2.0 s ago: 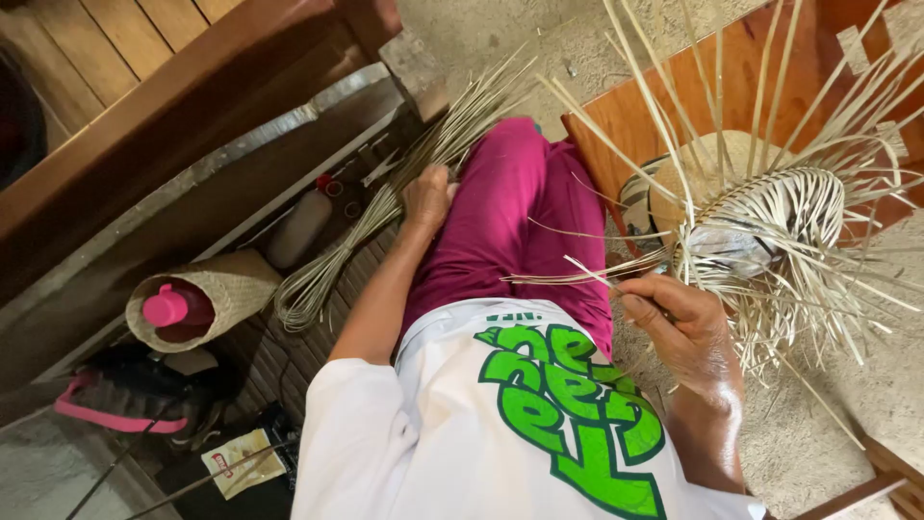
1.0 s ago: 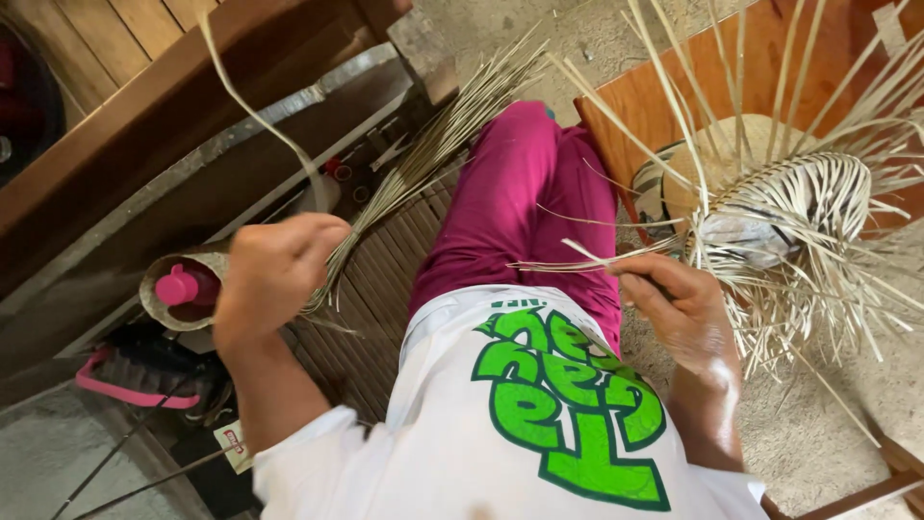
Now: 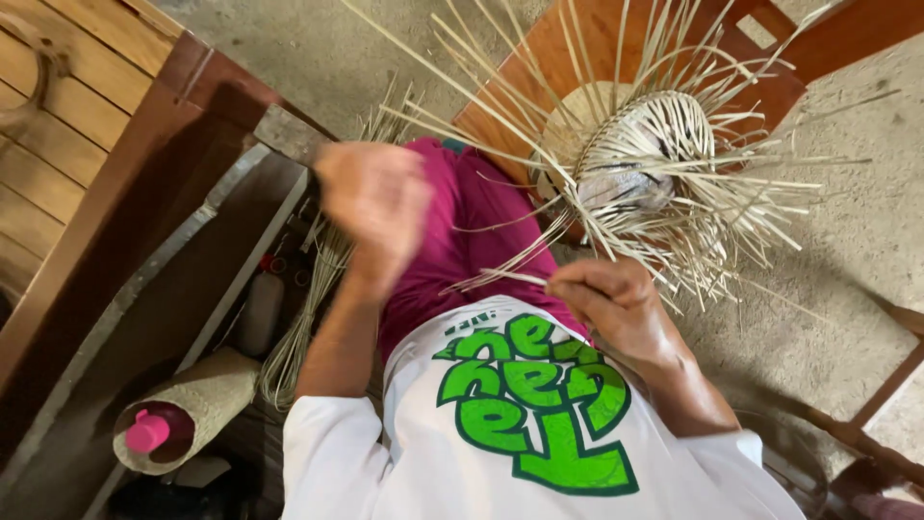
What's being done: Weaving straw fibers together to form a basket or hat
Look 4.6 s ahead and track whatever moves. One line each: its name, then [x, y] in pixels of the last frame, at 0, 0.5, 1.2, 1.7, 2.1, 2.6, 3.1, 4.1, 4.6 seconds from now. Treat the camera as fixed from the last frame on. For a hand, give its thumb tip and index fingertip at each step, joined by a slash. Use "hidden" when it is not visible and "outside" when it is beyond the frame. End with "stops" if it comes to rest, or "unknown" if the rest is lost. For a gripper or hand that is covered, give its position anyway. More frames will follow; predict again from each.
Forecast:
single straw strand: [523, 277] [514, 244] [512, 241] [537, 246] [541, 243] [532, 240] [592, 273] stops
left hand: [418, 162]/[420, 163] [514, 266]/[517, 239] [444, 220]/[485, 228] [524, 244]/[535, 233] [545, 247]/[535, 246] [463, 173]/[468, 177] [499, 257]/[492, 267] [530, 201]/[529, 195] [521, 220]/[511, 219]
right hand: [558, 290]/[548, 290] [542, 260]/[536, 257] [545, 253]/[537, 247] [550, 264]/[539, 250] [546, 258]/[539, 252] [568, 262]/[557, 266] [614, 225]/[609, 224] [588, 190]/[587, 188] [579, 191]/[582, 189]

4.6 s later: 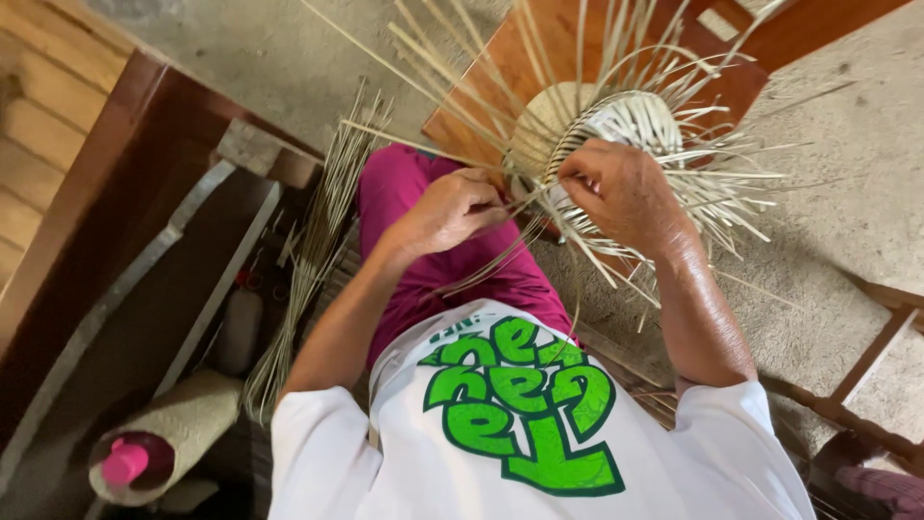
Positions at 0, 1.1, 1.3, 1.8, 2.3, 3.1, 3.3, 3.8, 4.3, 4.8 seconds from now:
left hand: [507, 216]/[497, 215] [493, 205]/[499, 194] [530, 196]/[533, 187] stops
right hand: [564, 184]/[567, 183] [554, 184]/[558, 179] [553, 186]/[560, 181] [562, 213]/[573, 207] [558, 218]/[561, 212] [557, 217]/[550, 224] [589, 192]/[573, 188] [545, 200]/[528, 174] [545, 195]/[530, 176] [535, 174]/[521, 177]

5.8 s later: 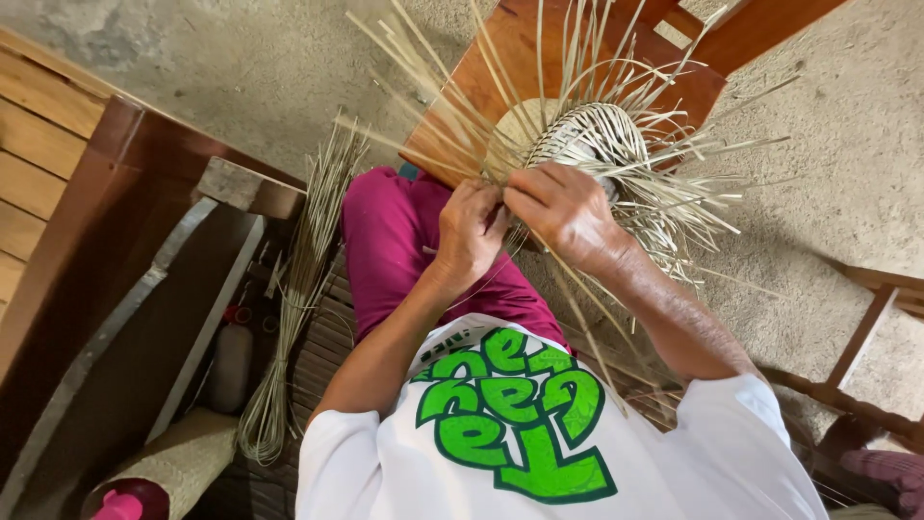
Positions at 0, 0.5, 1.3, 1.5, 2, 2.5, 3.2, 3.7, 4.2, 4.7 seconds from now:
partly woven straw hat: [572, 162] [573, 161] [577, 161] [578, 158] [586, 158] [574, 158] [575, 157] [591, 157] [578, 154] [581, 156]
left hand: [512, 205]/[505, 201] [516, 197]/[508, 198] [525, 196]/[506, 209] [521, 193]/[502, 211] [513, 193]/[489, 213] [519, 193]/[490, 216] [522, 194]/[500, 207] [488, 218]/[485, 225] [484, 242]/[481, 244] [400, 264]/[400, 263]
right hand: [508, 200]/[511, 195] [541, 195]/[548, 198] [527, 242]/[527, 224] [554, 266]/[551, 262] [663, 375]/[656, 376] [616, 317]/[618, 330] [630, 300]/[636, 304] [507, 237]/[489, 235] [542, 201]/[539, 196] [651, 141]/[641, 152]

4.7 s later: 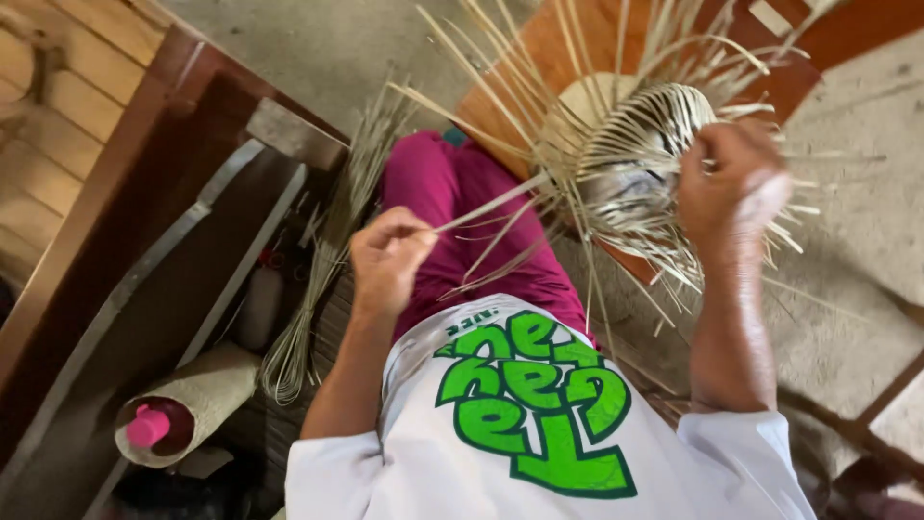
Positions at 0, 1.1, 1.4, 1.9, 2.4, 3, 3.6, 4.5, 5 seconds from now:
left hand: [431, 240]/[431, 239] [561, 199]/[545, 191] [561, 186]/[548, 184] [557, 185]/[549, 191] [560, 184]/[544, 180] [545, 202]/[539, 194] [545, 198]/[544, 192] stops
right hand: [712, 136]/[699, 147] [633, 274]/[637, 243] [575, 204]/[571, 189] [567, 181]/[551, 165] [556, 216]/[563, 219] [560, 216]/[586, 163] [565, 199]/[575, 149] [608, 179]/[622, 146] [549, 178]/[559, 178]

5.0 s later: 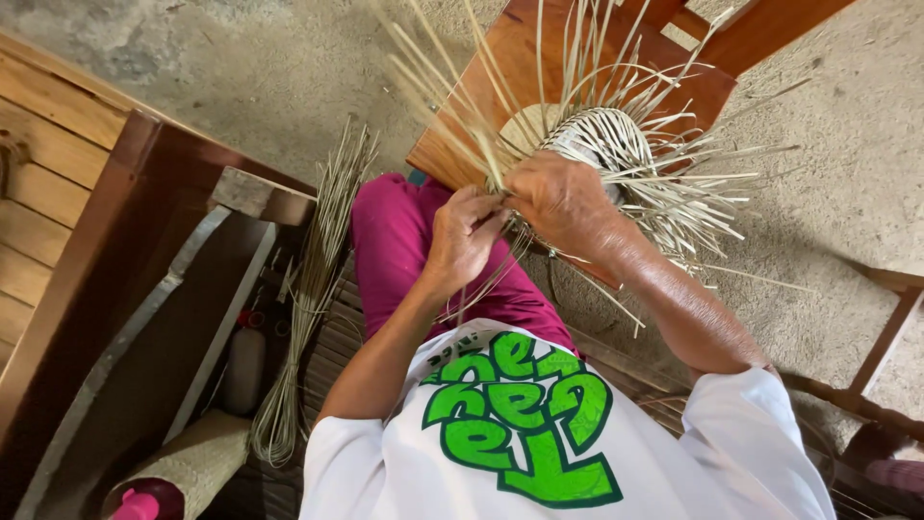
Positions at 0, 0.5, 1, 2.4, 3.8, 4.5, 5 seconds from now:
left hand: [509, 217]/[507, 209] [515, 215]/[511, 201] [512, 212]/[510, 207] [519, 212]/[512, 206] [520, 207]/[514, 208] [522, 209]/[519, 209] [520, 201]/[511, 209]
right hand: [512, 202]/[521, 201] [511, 197]/[512, 193] [499, 192]/[506, 194] [523, 209]/[520, 208] [524, 194]/[524, 196] [546, 194]/[544, 204] [537, 174]/[536, 178]

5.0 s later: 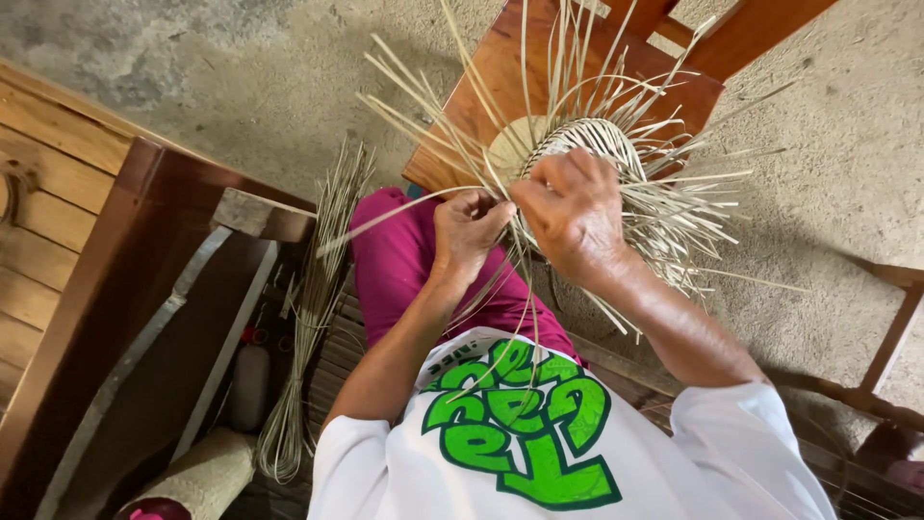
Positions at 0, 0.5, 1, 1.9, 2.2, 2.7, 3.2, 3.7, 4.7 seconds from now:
left hand: [512, 210]/[504, 218] [514, 215]/[511, 213] [534, 200]/[517, 210] [504, 222]/[501, 217] [500, 223]/[500, 217] [509, 223]/[502, 215] stops
right hand: [526, 183]/[526, 187] [511, 213]/[507, 204] [465, 288]/[463, 286] [529, 231]/[530, 216] [520, 208]/[501, 203] [505, 192]/[517, 197] [502, 206]/[500, 204] [508, 207]/[509, 211] [504, 205]/[502, 205]

